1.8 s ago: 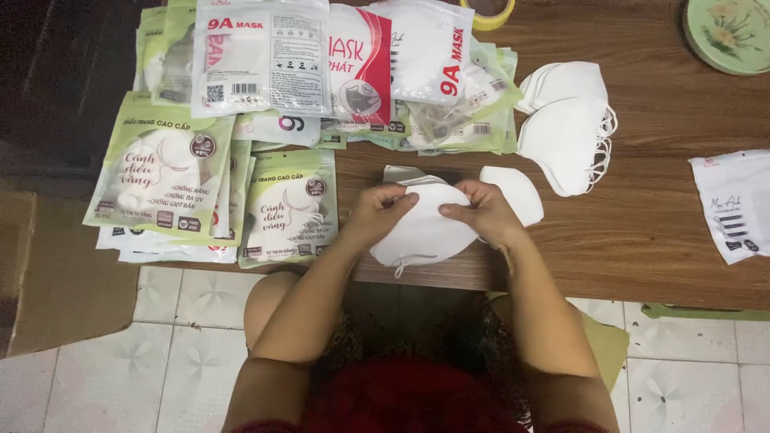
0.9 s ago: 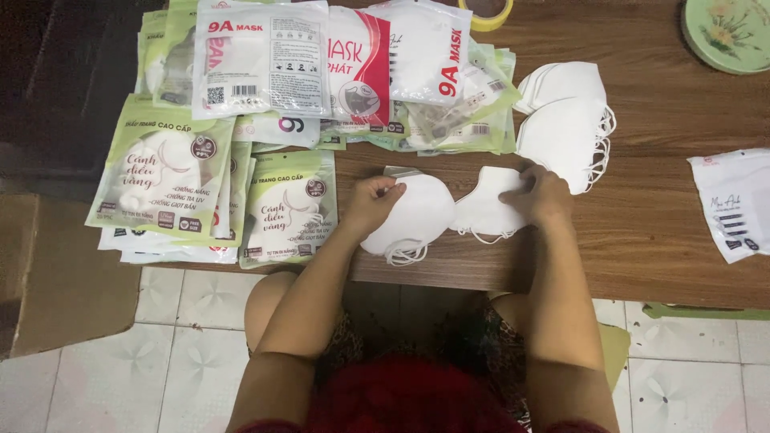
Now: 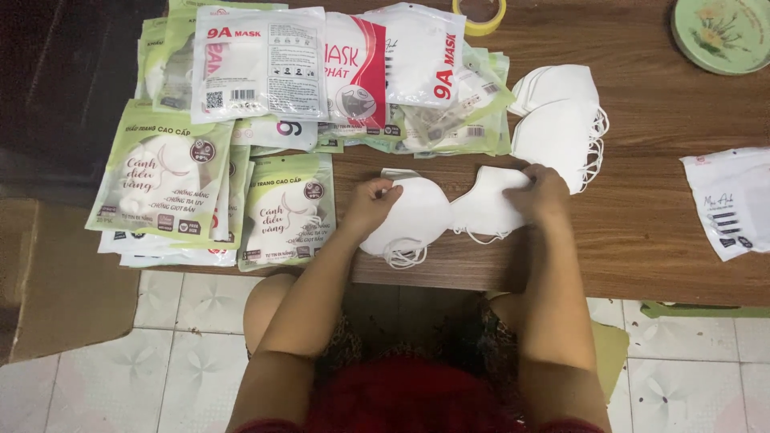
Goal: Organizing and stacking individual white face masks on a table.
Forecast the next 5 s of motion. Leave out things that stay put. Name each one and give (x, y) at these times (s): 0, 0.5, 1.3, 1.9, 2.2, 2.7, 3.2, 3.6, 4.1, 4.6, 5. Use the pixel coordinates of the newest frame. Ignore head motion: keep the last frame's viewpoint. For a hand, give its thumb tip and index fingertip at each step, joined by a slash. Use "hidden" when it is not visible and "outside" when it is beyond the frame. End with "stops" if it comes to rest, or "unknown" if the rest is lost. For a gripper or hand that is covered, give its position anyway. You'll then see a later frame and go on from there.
stack of white face masks: (407, 216) (410, 203) (417, 220) (417, 217) (418, 218) (422, 215) (424, 207) (415, 192) (420, 198) (416, 199) (413, 199)
small bunch of white face masks: (487, 203) (520, 197) (438, 217) (438, 210) (438, 214) hidden hidden hidden hidden hidden hidden
small pile of white face masks: (555, 142) (555, 142) (555, 142) (555, 142) (555, 142) (555, 142) (555, 142) (547, 158) (506, 216) (504, 211) (507, 179)
left hand: (397, 187)/(397, 190) (392, 181)/(398, 184) (408, 194)/(419, 196) (405, 188)/(416, 190) (402, 186)/(412, 188) (409, 187)/(420, 193) (404, 193)/(410, 186) (390, 177)/(396, 172) (398, 180)/(403, 174) stops
right hand: (510, 191)/(523, 174) (560, 191)/(568, 171) (460, 199)/(464, 184) (467, 186)/(471, 176) (466, 190)/(471, 180) (443, 184)/(449, 181) (492, 160)/(493, 152) (544, 177)/(547, 170) (512, 203)/(530, 180) (526, 183)/(529, 175) (526, 183)/(527, 172)

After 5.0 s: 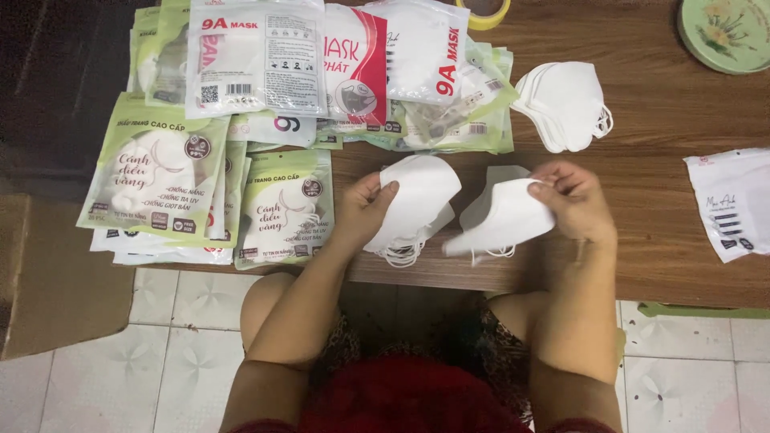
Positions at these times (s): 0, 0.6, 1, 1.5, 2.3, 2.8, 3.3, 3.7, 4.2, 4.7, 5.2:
stack of white face masks: (413, 200) (423, 213) (427, 217) (429, 218) (420, 208) (417, 207) (421, 217) (420, 216) (411, 219) (409, 214) (419, 222)
white folded face mask: (505, 218) (444, 212) hidden hidden hidden hidden hidden hidden hidden hidden hidden
white folded face mask: hidden hidden hidden hidden (503, 203) (493, 216) (428, 219) hidden hidden hidden hidden
white folded face mask: hidden hidden hidden hidden hidden hidden (522, 191) (502, 200) (497, 201) (508, 206) (429, 220)
left hand: (395, 183)/(401, 178) (410, 196)/(418, 195) (416, 202)/(424, 199) (417, 204)/(425, 200) (399, 200)/(404, 182) (410, 194)/(411, 185) (409, 197)/(412, 195) (395, 189)/(399, 190) (402, 194)/(405, 197) (399, 188)/(396, 192) (412, 197)/(417, 196)
right hand: (529, 185)/(530, 174) (468, 184)/(472, 176) (448, 184)/(453, 179) (443, 189)/(447, 180) (530, 190)/(539, 181) (508, 186)/(518, 177) (447, 197)/(454, 192) (519, 176)/(530, 166) (516, 190)/(528, 179) (530, 188)/(540, 170) (444, 211)/(451, 192)

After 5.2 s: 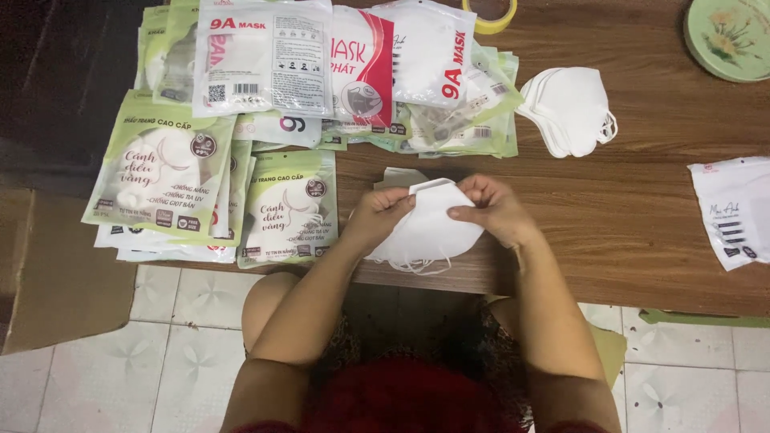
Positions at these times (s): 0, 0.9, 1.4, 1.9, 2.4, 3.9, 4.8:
stack of white face masks: (422, 224) (424, 214) (365, 156) (405, 188) (420, 200) (417, 208) (427, 216)
thick pile of white face masks: (401, 177) (406, 197) (410, 214) (522, 206) (539, 200) stops
white folded face mask: hidden hidden hidden hidden (523, 205) (462, 229) (431, 217)
left hand: (416, 199)/(421, 198) (409, 193)/(417, 193) (323, 153)/(332, 145) (371, 171)/(382, 171) (404, 173)/(410, 176) (408, 193)/(414, 191) (415, 199)/(423, 197)
right hand: (448, 214)/(455, 194) (447, 204)/(459, 185) (382, 256)/(381, 234) (501, 214)/(500, 211) (529, 192)/(543, 166) (478, 197)/(477, 185) (460, 192)/(460, 180)

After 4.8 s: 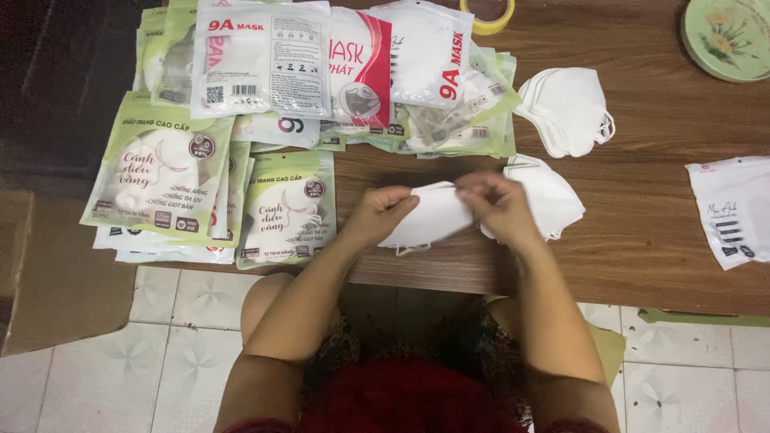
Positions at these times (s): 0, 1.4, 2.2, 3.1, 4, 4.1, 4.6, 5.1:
white folded face mask: hidden (452, 242) (433, 228) hidden hidden hidden hidden hidden
white folded face mask: hidden hidden hidden (521, 204) (509, 219) (493, 229) (435, 227) (428, 229)
right hand: (459, 193)/(459, 181) (463, 215)/(462, 204) (446, 202)/(448, 195) (529, 197)/(545, 166) (523, 202)/(528, 193) (507, 209)/(511, 198) (448, 206)/(453, 202) (440, 210)/(443, 204)

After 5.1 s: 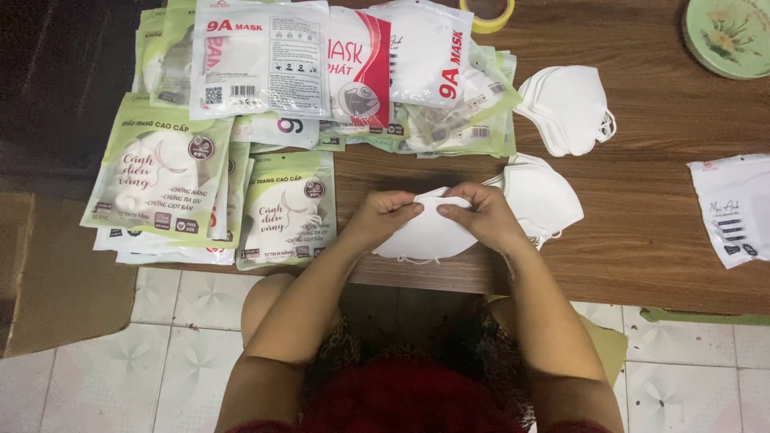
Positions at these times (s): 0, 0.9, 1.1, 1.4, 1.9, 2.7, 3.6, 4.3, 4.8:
stack of white face masks: (425, 225) (422, 216) (423, 217) (421, 215) (419, 210) (426, 226) (422, 218) (419, 214) (414, 211)
white folded face mask: hidden (520, 203) (520, 204) (519, 202) (482, 229) (430, 232) hidden hidden hidden
white folded face mask: hidden hidden hidden hidden hidden hidden (517, 203) (518, 206) (460, 227)
left hand: (421, 208)/(428, 205) (413, 198)/(420, 196) (413, 199)/(419, 197) (413, 199)/(419, 195) (410, 195)/(415, 190) (423, 210)/(429, 206) (415, 200)/(421, 195) stops
right hand: (439, 209)/(442, 203) (523, 197)/(545, 172) (526, 196)/(550, 170) (524, 198)/(545, 178) (494, 212)/(497, 195) (437, 218)/(440, 211) (531, 194)/(544, 171) (533, 187)/(541, 175) (473, 205)/(473, 196)

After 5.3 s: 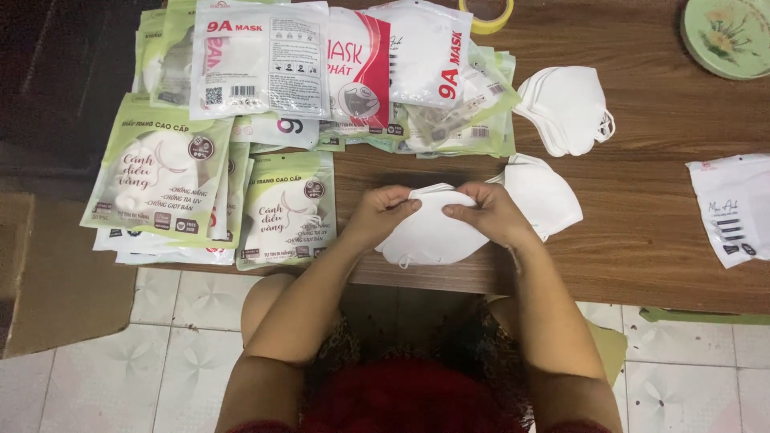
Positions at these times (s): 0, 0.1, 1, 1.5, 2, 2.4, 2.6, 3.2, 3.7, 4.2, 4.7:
stack of white face masks: (428, 224) (428, 223) (431, 223) (426, 216) (419, 212) (412, 212) (426, 220) (425, 220) stops
white folded face mask: hidden hidden hidden (521, 203) (514, 200) (458, 224) (435, 225) hidden hidden hidden hidden
white folded face mask: hidden hidden hidden hidden hidden hidden hidden hidden (523, 203) (522, 205) (445, 220)
right hand: (444, 212)/(447, 208) (441, 212)/(444, 208) (443, 211)/(446, 196) (535, 199)/(552, 180) (531, 194)/(547, 181) (469, 210)/(474, 199) (446, 212)/(450, 203) (518, 182)/(527, 171) (537, 198)/(561, 175) (548, 180)/(555, 176) (468, 192)/(468, 185)

